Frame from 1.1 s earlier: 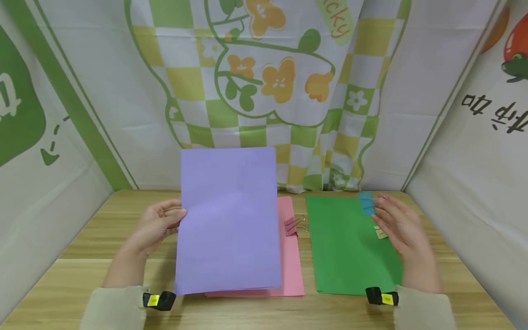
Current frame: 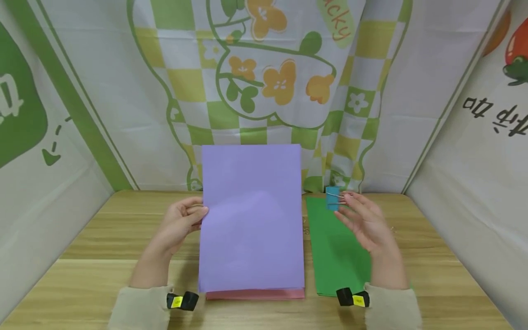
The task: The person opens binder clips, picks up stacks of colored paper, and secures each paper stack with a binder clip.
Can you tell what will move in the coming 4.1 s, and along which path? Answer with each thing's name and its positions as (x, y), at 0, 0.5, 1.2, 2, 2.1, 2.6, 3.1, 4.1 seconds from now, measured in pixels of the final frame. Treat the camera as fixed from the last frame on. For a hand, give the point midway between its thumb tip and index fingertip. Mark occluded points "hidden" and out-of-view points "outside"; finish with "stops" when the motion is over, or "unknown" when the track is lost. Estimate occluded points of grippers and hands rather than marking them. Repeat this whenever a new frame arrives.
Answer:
purple paper stack: (252, 217) (260, 214) (264, 213) (265, 214) (265, 214) (267, 214) (268, 215) (262, 221)
blue binder clip: (333, 198) (329, 199) (327, 199) (321, 203) (319, 203) (315, 202) (312, 202) (307, 206)
left hand: (205, 205) (213, 204) (215, 203) (216, 203) (217, 203) (218, 204) (220, 205) (215, 206)
right hand: (335, 196) (332, 195) (330, 195) (323, 197) (321, 197) (318, 197) (314, 197) (307, 205)

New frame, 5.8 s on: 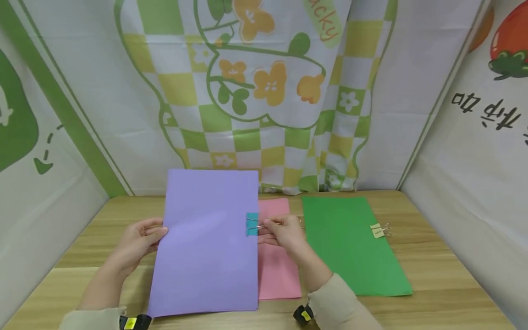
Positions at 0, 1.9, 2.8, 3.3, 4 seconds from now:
purple paper stack: (209, 239) (161, 243) (157, 246) (156, 248) (156, 252)
blue binder clip: (252, 224) (205, 230) (200, 234) stops
right hand: (254, 222) (209, 227) (203, 231) (198, 233) (217, 220)

